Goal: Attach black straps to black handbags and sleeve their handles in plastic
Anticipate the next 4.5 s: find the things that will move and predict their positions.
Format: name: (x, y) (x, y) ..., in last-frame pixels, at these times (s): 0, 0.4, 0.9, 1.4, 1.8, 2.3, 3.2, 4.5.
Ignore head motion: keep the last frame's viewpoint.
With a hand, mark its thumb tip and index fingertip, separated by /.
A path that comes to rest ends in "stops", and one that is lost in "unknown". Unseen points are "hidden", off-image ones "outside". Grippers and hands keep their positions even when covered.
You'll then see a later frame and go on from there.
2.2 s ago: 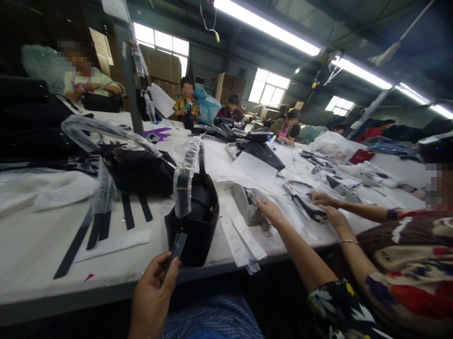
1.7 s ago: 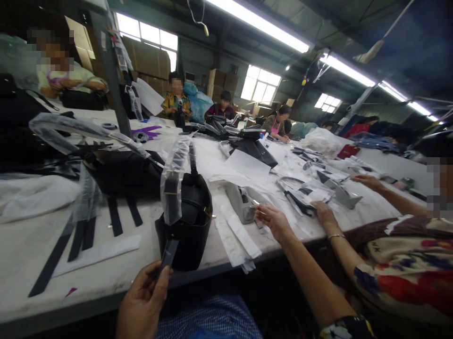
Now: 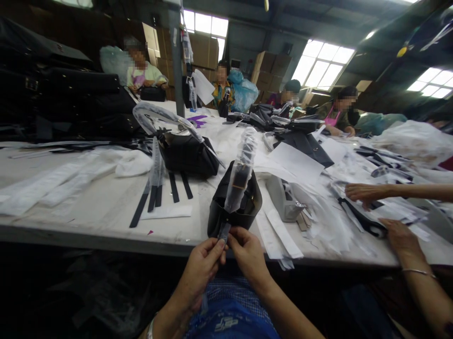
black handbag with plastic-wrapped handle: (236, 202) (234, 205) (233, 200) (233, 206) (245, 195) (222, 198) (234, 191) (237, 197)
clear plastic strap sleeve: (166, 212) (166, 212) (166, 212) (166, 212) (166, 212) (166, 212) (166, 212) (184, 287)
left hand: (226, 239)/(226, 251) (227, 241)/(226, 255) (222, 239)/(227, 242) (226, 239)/(231, 247) (186, 215)/(181, 198) (209, 236)/(212, 236) (184, 205)/(183, 204) (194, 277)/(195, 264)
right hand: (225, 232)/(221, 233) (218, 233)/(217, 235) (213, 235)/(209, 237) unknown

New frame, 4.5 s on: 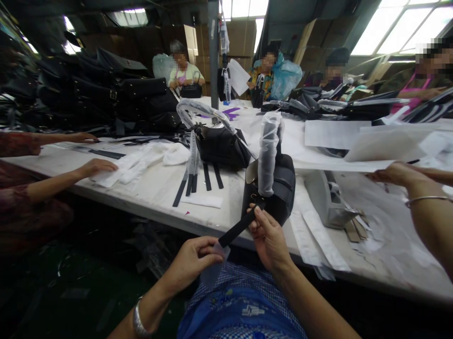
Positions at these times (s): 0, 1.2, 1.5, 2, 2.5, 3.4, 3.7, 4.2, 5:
black handbag with plastic-wrapped handle: (269, 190) (271, 187) (274, 184) (272, 184) (270, 186) (269, 189) (270, 189) (277, 197) (277, 197)
clear plastic strap sleeve: (214, 264) (239, 245) (251, 235) (257, 229) (254, 224) (252, 225) (248, 235) (263, 221) (260, 220)
left hand: (223, 258)/(224, 247) (250, 218)/(253, 221) (260, 205)/(262, 210) (258, 205)/(262, 208) (258, 219)/(259, 215) (252, 237)/(265, 226) (239, 235)/(243, 229) (266, 229)/(257, 223) (265, 230)/(253, 222)
right hand: (256, 210)/(252, 206) (264, 212)/(253, 226) (266, 207)/(258, 217) (267, 207)/(264, 218) (266, 206)/(267, 221) (262, 207)/(262, 223) (267, 206)/(266, 224) (336, 195)/(329, 199) (372, 210)/(361, 213)

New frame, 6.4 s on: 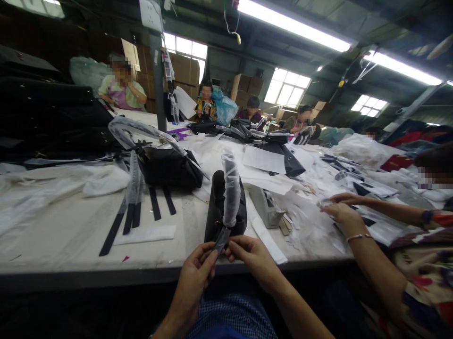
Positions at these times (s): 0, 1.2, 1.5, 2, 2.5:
left hand: (218, 249)/(218, 246) (226, 250)/(226, 265) (221, 248)/(222, 264) (222, 250)/(225, 243) (221, 248)/(224, 254)
right hand: (229, 243)/(224, 247) (220, 240)/(218, 244) (222, 253)/(214, 245) (209, 247)/(212, 246) (228, 238)/(213, 239)

